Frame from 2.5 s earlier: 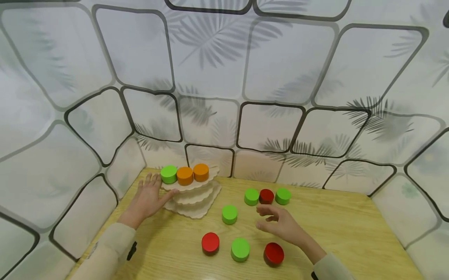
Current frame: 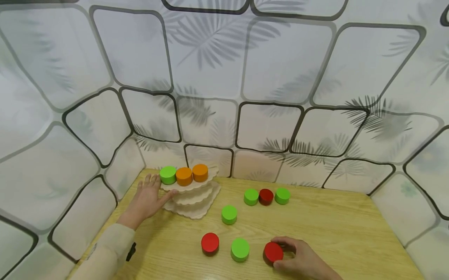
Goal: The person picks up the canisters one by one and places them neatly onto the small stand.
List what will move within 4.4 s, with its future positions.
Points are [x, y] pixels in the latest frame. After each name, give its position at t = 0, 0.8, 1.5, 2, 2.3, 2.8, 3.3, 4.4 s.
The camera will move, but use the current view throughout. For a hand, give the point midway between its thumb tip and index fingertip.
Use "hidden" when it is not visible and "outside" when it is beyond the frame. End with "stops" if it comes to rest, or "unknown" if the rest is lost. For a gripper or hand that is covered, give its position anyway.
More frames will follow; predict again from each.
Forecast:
red round canister: [273, 254] [273, 253] [268, 226] [255, 205] [249, 194] [239, 183] [228, 173] [216, 166]
right hand: [273, 251] [272, 251] [266, 224] [254, 203] [247, 193] [238, 181] [226, 171] [215, 164]

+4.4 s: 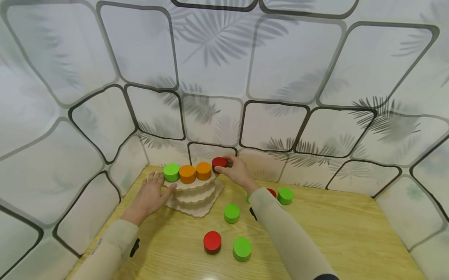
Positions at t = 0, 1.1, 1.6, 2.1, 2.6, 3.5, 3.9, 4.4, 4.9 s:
right hand: [219, 162] [214, 160] [214, 160] [218, 160] [224, 172] [234, 204] [234, 209] stops

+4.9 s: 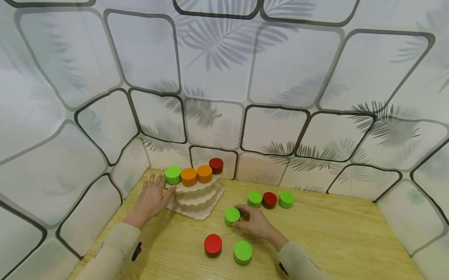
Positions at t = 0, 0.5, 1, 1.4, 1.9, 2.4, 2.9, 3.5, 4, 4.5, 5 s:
green round canister: [232, 216] [232, 216] [232, 216] [227, 212] [215, 205] [205, 202] [200, 200] [198, 199] [193, 199] [188, 198] [186, 197]
right hand: [233, 214] [232, 214] [231, 215] [226, 210] [215, 204] [205, 201] [199, 200] [199, 199] [197, 198] [193, 198] [192, 201]

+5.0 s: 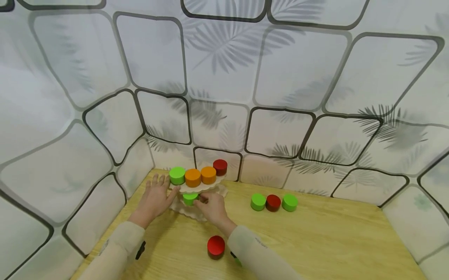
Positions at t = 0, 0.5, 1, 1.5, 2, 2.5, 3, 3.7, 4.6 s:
green round canister: [239, 262] [239, 262] [239, 262] [239, 262] [239, 262] [239, 262] [239, 262] [239, 262] [248, 254]
right hand: [195, 202] [195, 201] [194, 200] [196, 201] [210, 201] [228, 212] [241, 226] [248, 243] [248, 248]

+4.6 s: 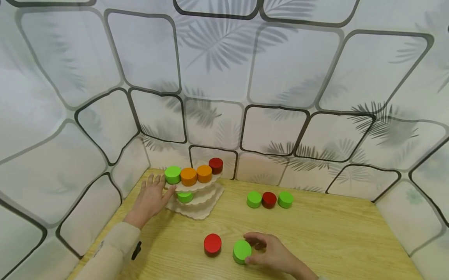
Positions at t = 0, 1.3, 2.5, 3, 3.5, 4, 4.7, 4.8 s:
green round canister: [242, 251] [242, 250] [227, 222] [216, 208] [208, 203] [207, 200] stops
right hand: [244, 246] [242, 248] [228, 219] [215, 207] [208, 202] [207, 199] stops

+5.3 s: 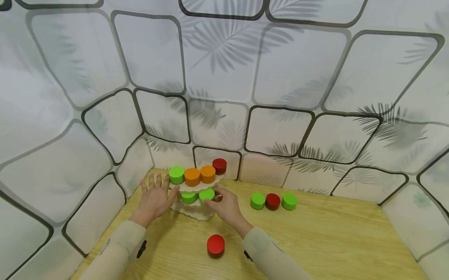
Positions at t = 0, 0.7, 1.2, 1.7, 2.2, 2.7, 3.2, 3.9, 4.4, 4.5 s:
red round canister: [216, 246] [216, 246] [216, 246] [216, 246] [216, 246] [216, 246] [216, 246] [217, 243] [220, 229] [221, 226]
right hand: [206, 196] [205, 192] [204, 192] [209, 204] [213, 230] [219, 242] [217, 244] [217, 243] [220, 228] [220, 225]

